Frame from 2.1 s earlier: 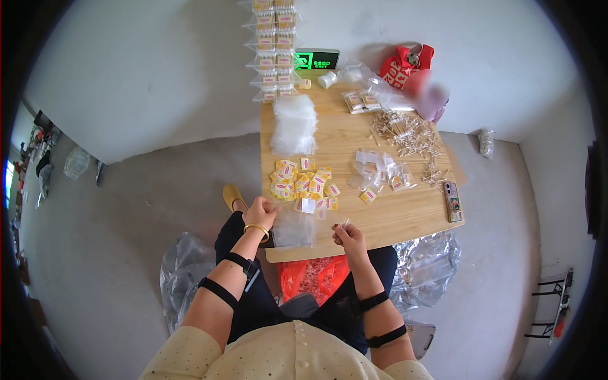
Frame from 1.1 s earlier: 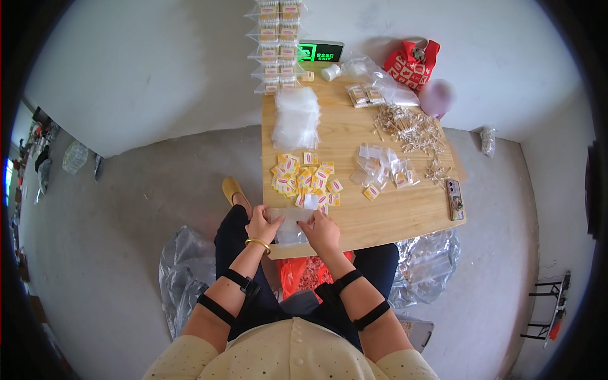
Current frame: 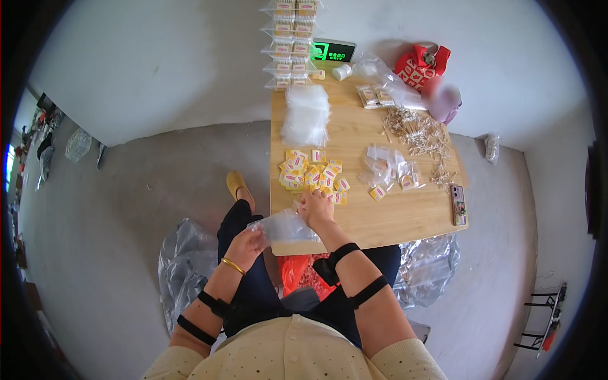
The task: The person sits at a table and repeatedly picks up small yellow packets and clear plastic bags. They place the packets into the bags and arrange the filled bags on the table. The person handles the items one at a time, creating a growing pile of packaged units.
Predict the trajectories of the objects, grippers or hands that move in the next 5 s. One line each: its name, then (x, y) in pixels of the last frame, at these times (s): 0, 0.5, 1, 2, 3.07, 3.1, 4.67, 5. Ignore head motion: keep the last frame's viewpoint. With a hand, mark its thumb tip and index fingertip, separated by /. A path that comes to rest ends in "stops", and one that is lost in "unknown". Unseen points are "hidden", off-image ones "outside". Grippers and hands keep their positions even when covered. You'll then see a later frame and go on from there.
stack of clear plastic bags: (281, 226) (302, 221) (300, 224) (271, 238) (301, 215) (302, 216) (309, 168) (305, 111)
left hand: (258, 232)/(261, 226) (285, 224)/(289, 216) (291, 229)/(283, 214) (261, 244)/(258, 235) (294, 222)/(292, 211) (295, 223)/(293, 211) (297, 156)/(293, 158) (291, 118)/(276, 110)
right hand: (299, 210)/(306, 202) (315, 224)/(316, 222) (323, 218)/(330, 220) (304, 232)/(306, 215) (319, 219)/(328, 200) (317, 222)/(326, 203) (321, 170)/(321, 170) (315, 113)/(321, 114)

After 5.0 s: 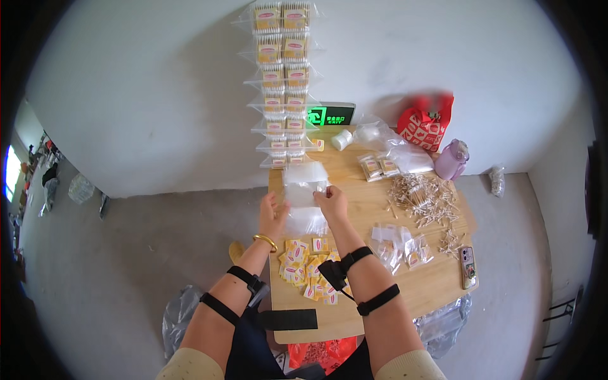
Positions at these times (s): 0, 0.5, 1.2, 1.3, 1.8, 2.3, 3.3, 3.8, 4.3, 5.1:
small clear plastic bag: hidden hidden (379, 249) (381, 249) (363, 278) (347, 314) (315, 322) (312, 326) (312, 326) hidden
small clear plastic bag: hidden hidden hidden hidden (385, 275) (383, 277) (372, 269) (299, 307) (309, 312) (309, 312)
yellow label packet: hidden hidden hidden hidden (346, 278) (333, 286) hidden hidden hidden hidden
yellow label packet: hidden hidden hidden hidden (389, 279) (389, 281) (389, 281) (389, 281) (383, 277) (346, 274)
white-backed label packet: hidden hidden (373, 242) (373, 242) (373, 242) (373, 242) (373, 242) (373, 242) (373, 242) (358, 243)
left hand: (289, 204)/(274, 193) (300, 219)/(279, 197) (329, 326)/(330, 308) (331, 328)/(330, 310) (353, 296)/(353, 292) (334, 308)/(332, 302) (311, 315)/(318, 297) (303, 335)/(286, 308) (311, 334)/(305, 308) unknown
right hand: (315, 195)/(322, 195) (356, 222)/(362, 220) (375, 266)/(380, 247) (377, 260)/(378, 245) (380, 284)/(375, 280) (355, 315)/(350, 312) (379, 272)/(387, 271) (310, 308)/(312, 309) (365, 290)/(379, 276) (360, 245)/(373, 237)

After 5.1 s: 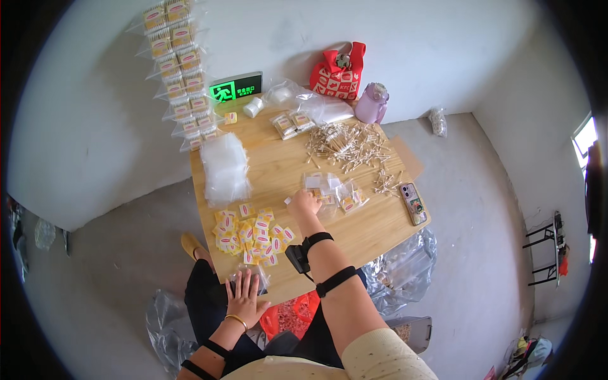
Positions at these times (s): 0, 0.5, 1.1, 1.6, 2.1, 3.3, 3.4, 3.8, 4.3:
white-backed label packet: (290, 201) (283, 223) (268, 216) hidden hidden hidden hidden hidden hidden
small clear plastic bag: (313, 181) (313, 181) (316, 180) (275, 252) (274, 275) (264, 289) (263, 288) (258, 282) (249, 278)
yellow label packet: (313, 181) (313, 181) (296, 213) (278, 250) (276, 270) (265, 281) (265, 281) (265, 272) (261, 272)
right hand: (292, 203)/(304, 193) (277, 232)/(281, 222) (304, 184)/(305, 182) (282, 256)/(276, 254) (281, 278)/(278, 276) (269, 280)/(269, 276) (268, 278)/(268, 275) (273, 261)/(272, 261) (264, 278)/(262, 272)

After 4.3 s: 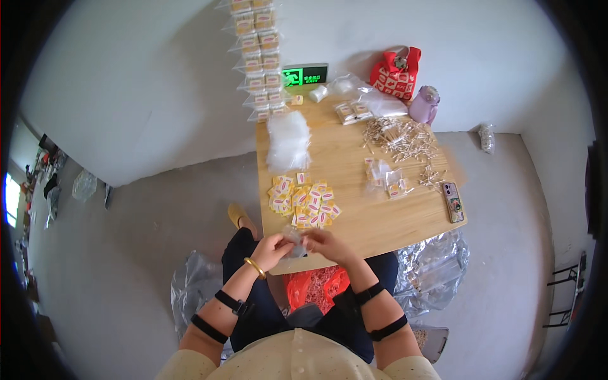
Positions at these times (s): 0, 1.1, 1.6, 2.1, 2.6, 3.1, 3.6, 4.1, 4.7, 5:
small clear plastic bag: hidden hidden hidden (374, 187) (374, 187) (375, 193) (373, 220) (372, 244) hidden hidden
left hand: (292, 247)/(292, 246) (286, 244)/(278, 233) (281, 248)/(273, 244) (280, 252)/(274, 245) (300, 267)/(291, 241) unknown
right hand: (307, 241)/(306, 237) (305, 252)/(314, 250) (308, 252)/(317, 248) (306, 249)/(314, 251) (301, 250)/(310, 249) (354, 215)/(368, 200) (356, 234)/(366, 217) (369, 243)/(375, 234) (375, 336)/(377, 336) (395, 327)/(395, 329)

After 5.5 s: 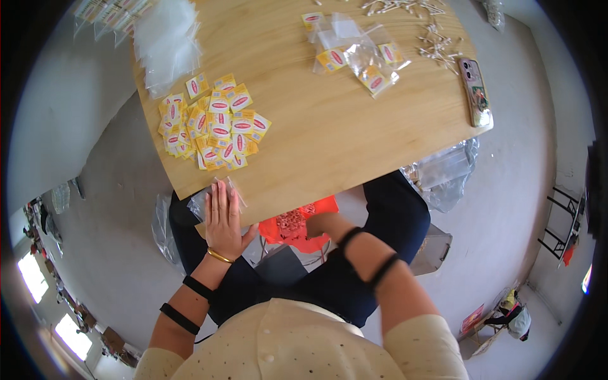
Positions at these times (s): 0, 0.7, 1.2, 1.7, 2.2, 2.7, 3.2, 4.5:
small clear plastic bag: hidden hidden (252, 254) (187, 248) (196, 247) (196, 247) hidden hidden
small clear plastic bag: (371, 70) (371, 70) (371, 70) (371, 70) (371, 70) (332, 116) (245, 154) (230, 186)
yellow label packet with white back: (374, 80) (374, 80) (374, 80) (374, 80) (374, 80) (330, 120) (233, 169) (210, 143)
left hand: (255, 220)/(231, 189) (258, 227)/(237, 197) (232, 226)/(215, 202) (201, 227)/(187, 210) (250, 228)/(230, 198) (250, 228)/(235, 202) (242, 172)/(241, 155) (253, 201)/(237, 171)
right hand: (309, 234)/(314, 231) (304, 246)/(309, 244) (302, 218)/(291, 213) (230, 196)/(231, 184) (313, 114)/(328, 82) (318, 155)/(328, 123) (285, 182)/(262, 149) (318, 116)/(326, 94)

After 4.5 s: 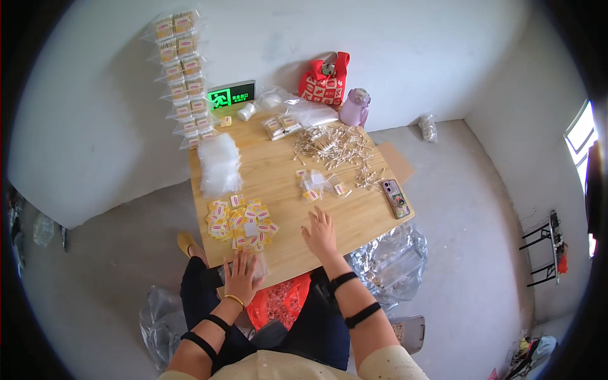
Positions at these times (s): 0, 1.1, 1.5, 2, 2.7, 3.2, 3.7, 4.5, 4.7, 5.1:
small clear plastic bag: (249, 265) (233, 272) (233, 272) hidden hidden hidden hidden hidden hidden hidden
yellow label packet with white back: (251, 229) (251, 229) (251, 229) (251, 229) (251, 229) (251, 229) (251, 229) (251, 229) (250, 230) (260, 220)
small clear plastic bag: (312, 191) (281, 230) (280, 240) (259, 248) (256, 257) (260, 258) (252, 263) stops
yellow label packet: hidden (270, 231) (281, 237) (266, 247) (265, 256) (275, 253) (274, 246) (264, 214) hidden hidden
left hand: (262, 279)/(254, 257) (275, 252)/(268, 235) (264, 241)/(272, 235) (256, 251)/(243, 232) (262, 259)/(255, 250) (262, 261)/(263, 259) (233, 260)/(236, 260) (234, 267)/(222, 259) (256, 279)/(242, 258) (265, 282)/(254, 256)
right hand: (306, 227)/(310, 215) (292, 245)/(290, 230) (296, 264)/(294, 251) (280, 249)/(273, 252) (271, 255)/(266, 258) (273, 257)/(268, 257) (276, 248)/(274, 255) (275, 226)/(280, 223) (257, 234)/(256, 224) (258, 225)/(259, 220)

